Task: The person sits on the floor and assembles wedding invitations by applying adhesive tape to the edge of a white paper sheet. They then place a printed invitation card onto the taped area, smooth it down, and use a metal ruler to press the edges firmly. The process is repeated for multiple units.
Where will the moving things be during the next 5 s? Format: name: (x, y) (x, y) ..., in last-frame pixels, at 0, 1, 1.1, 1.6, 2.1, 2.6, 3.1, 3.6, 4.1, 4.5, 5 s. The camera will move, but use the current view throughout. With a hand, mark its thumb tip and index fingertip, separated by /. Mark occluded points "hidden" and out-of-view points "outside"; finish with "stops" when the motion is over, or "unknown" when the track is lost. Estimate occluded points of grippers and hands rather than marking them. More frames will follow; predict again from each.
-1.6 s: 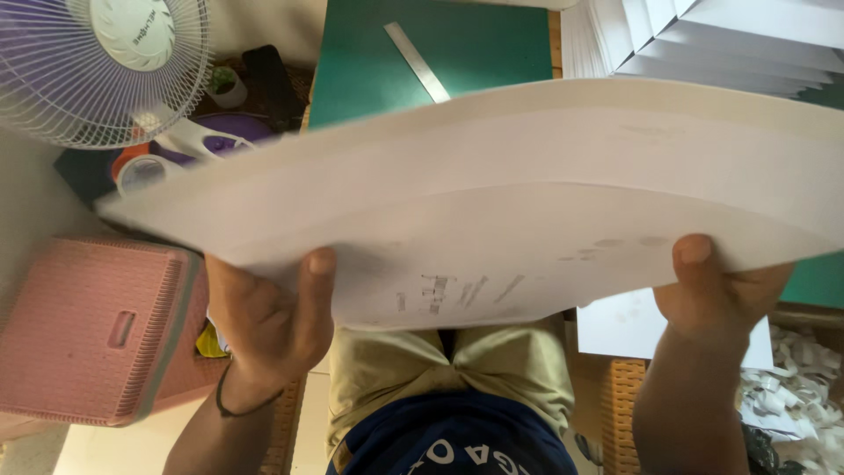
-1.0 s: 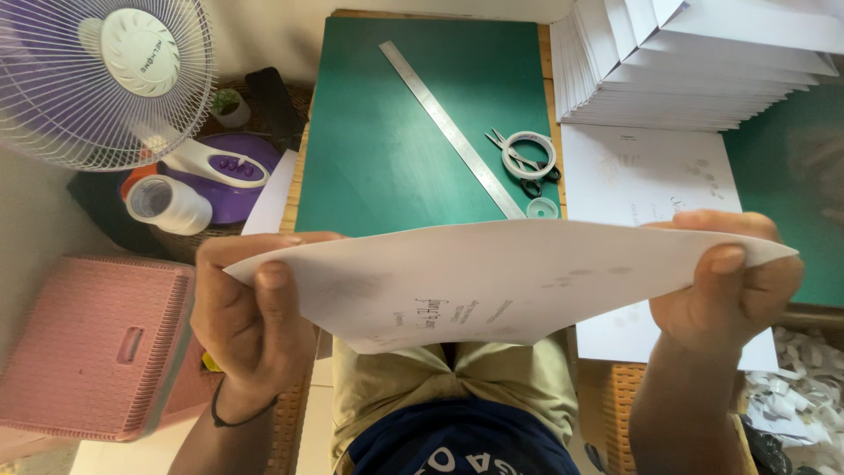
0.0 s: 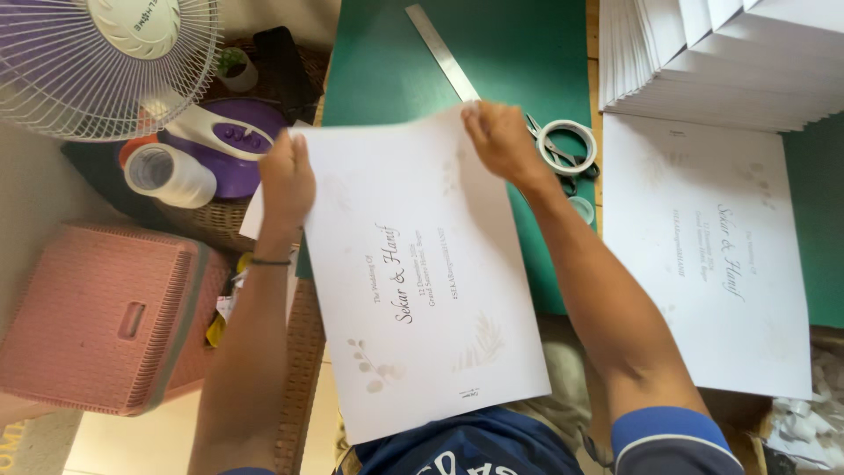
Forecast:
white printed wedding invitation sheet: (419, 274) (425, 255) (427, 248) (436, 259) (434, 255) (429, 244) (429, 248) stops
left hand: (301, 129)/(304, 156) (366, 137)/(362, 135) (370, 137)/(369, 134) (357, 172)/(337, 147) (361, 181)/(329, 147) (365, 178)/(328, 149) stops
right hand: (461, 106)/(473, 126) (387, 137)/(380, 130) (380, 145)/(381, 136) (467, 144)/(474, 141) (371, 173)/(353, 152) (321, 122)/(321, 122) (331, 138)/(342, 129) (340, 125)/(348, 128) (574, 187)/(573, 174) (675, 218)/(680, 201) (544, 156)/(545, 140)

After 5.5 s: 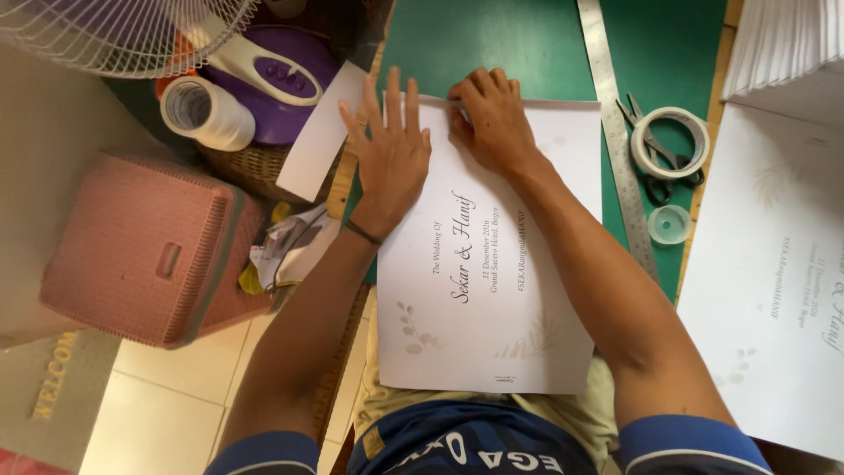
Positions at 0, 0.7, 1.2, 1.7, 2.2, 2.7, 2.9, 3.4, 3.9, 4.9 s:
white printed wedding invitation sheet: (485, 245) (480, 247) (499, 115) (478, 228) (485, 235) (484, 235) (489, 226) (491, 233) (483, 233) (485, 229)
left hand: (426, 133)/(408, 88) (454, 155)/(423, 107) (370, 136)/(363, 95) (398, 143)/(399, 120) (398, 151)/(391, 138) (452, 105)/(447, 96) (456, 100)/(452, 91) (409, 138)/(393, 99) (412, 141)/(382, 106) (423, 147)/(389, 112)
right hand: (453, 122)/(453, 109) (533, 130)/(559, 119) (526, 51)/(524, 45) (504, 350)/(486, 316) (479, 80)/(485, 48) (476, 101)/(467, 92) (466, 108)/(468, 99) (551, 104)/(560, 107) (458, 149)/(442, 125) (390, 71)/(396, 67)

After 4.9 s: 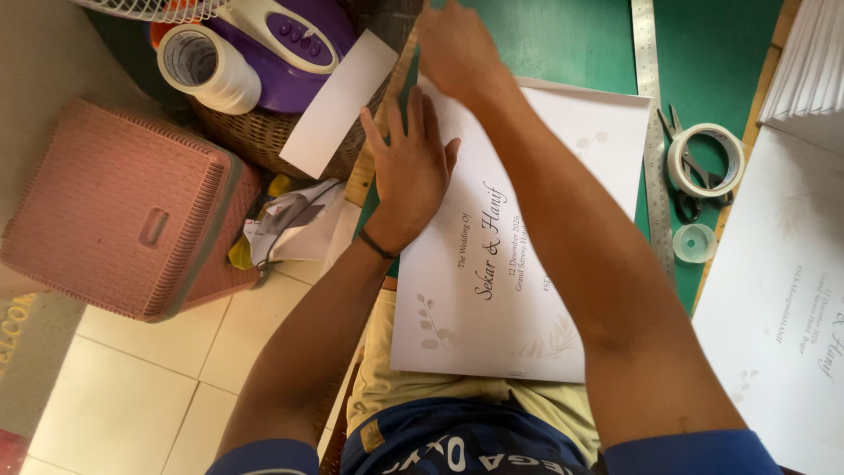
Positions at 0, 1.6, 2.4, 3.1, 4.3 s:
white printed wedding invitation sheet: (512, 235) (507, 247) (497, 246) (505, 250) (506, 165)
long metal ruler: (655, 158) (655, 158) (655, 158) (655, 158) (549, 168)
left hand: (456, 140)/(423, 97) (462, 141)/(418, 95) (466, 112)/(455, 67) (470, 155)/(437, 107) (515, 240)/(504, 138)
right hand: (426, 50)/(434, 46) (817, 286)/(839, 263) (492, 111)/(491, 90) (530, 199)/(578, 162) (516, 358)/(542, 293)

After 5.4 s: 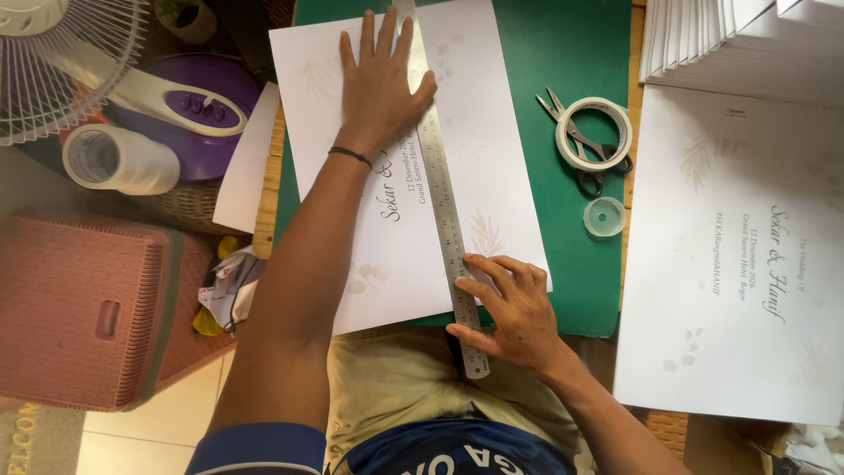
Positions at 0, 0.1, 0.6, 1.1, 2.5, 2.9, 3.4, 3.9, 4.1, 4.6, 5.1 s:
white printed wedding invitation sheet: (415, 165) (414, 165) (410, 170) (409, 168) (408, 182) (395, 181) (417, 172) (382, 175) (382, 178) stops
long metal ruler: (438, 178) (437, 181) (439, 183) (443, 186) (450, 197) (446, 190) (569, 204) (440, 174) (443, 191) (439, 198) (435, 205)
left hand: (429, 81)/(407, 23) (428, 81)/(405, 23) (428, 67)/(412, 55) (455, 132)/(424, 61) (442, 198)/(416, 127) (450, 192)/(414, 72) (418, 131)/(386, 84) (424, 159)/(385, 79) (461, 220)/(435, 127) (461, 247)/(426, 136) (454, 249)/(414, 131)
right hand: (449, 330)/(464, 283) (449, 331)/(465, 280) (446, 323)/(474, 264) (450, 315)/(465, 269) unknown

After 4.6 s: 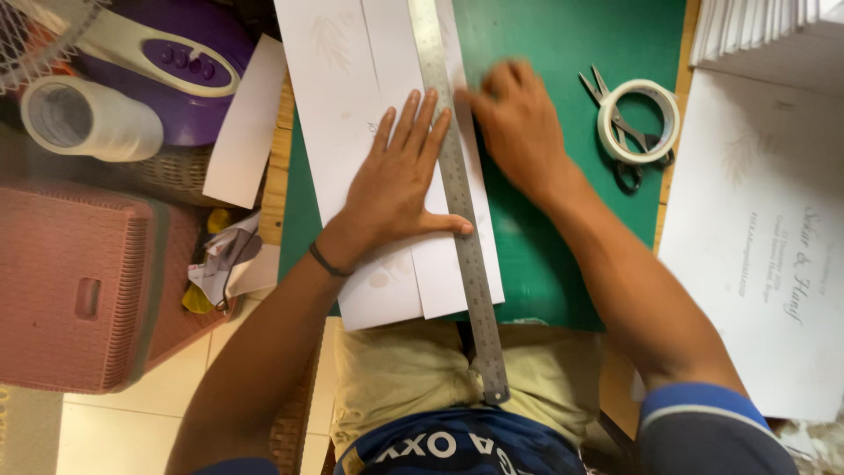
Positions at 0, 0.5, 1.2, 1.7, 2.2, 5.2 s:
white printed wedding invitation sheet: (389, 158) (389, 163) (389, 146) (462, 295) (397, 216) (392, 173)
long metal ruler: (456, 185) (452, 192) (490, 148) (490, 148) (488, 120) (452, 193)
left hand: (476, 238)/(444, 112) (468, 239)/(430, 106) (511, 309)/(494, 176) (610, 459)/(581, 383) (340, 67)/(269, 33) (440, 45)/(414, 21)
right hand: (485, 106)/(459, 86) (441, 16)/(444, 6) (479, 367)/(480, 343) (589, 316)/(551, 290) (519, 348)/(538, 289) (473, 328)/(486, 279)

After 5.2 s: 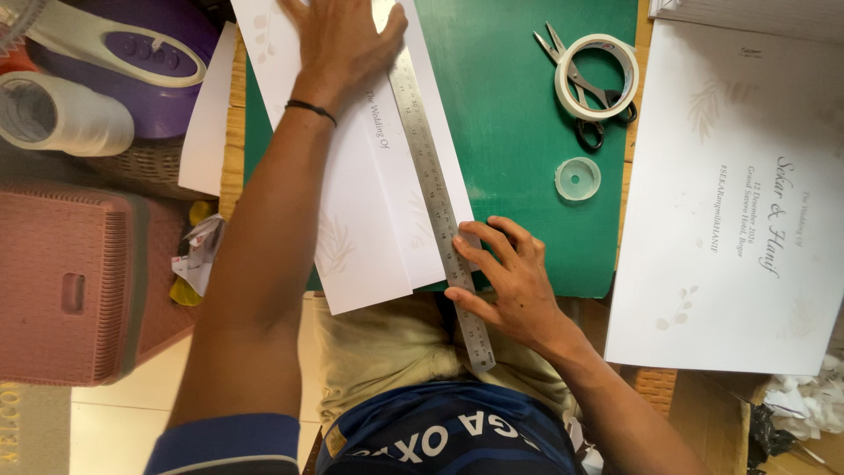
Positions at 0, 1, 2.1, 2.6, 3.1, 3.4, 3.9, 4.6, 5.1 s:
white printed wedding invitation sheet: (363, 145) (363, 148) (363, 148) (378, 142) (366, 146) (357, 144) (361, 155) (359, 149) (343, 147)
long metal ruler: (427, 165) (434, 175) (432, 161) (529, 139) (442, 149) (436, 154) (427, 184) (427, 177) (447, 155)
small round translucent plastic cap: (578, 178) (578, 178) (578, 178) (578, 178) (578, 178) (578, 178) (530, 213) (476, 252) (562, 204)
left hand: (399, 10)/outside (427, 158)/(383, 16) (428, 154)/(388, 9) (447, 160)/(426, 59) (454, 167)/(429, 88) (446, 176)/(420, 56) (446, 215)/(410, 91) (441, 223)/(403, 83) (452, 278)/(417, 166)
right hand: (448, 293)/(458, 244) (532, 256)/(500, 227) (450, 343)/(477, 260) (576, 278)/(580, 239) (465, 325)/(472, 258) (539, 235)/(547, 196) (455, 123)/(430, 105) (489, 268)/(477, 250) (432, 365)/(442, 356)

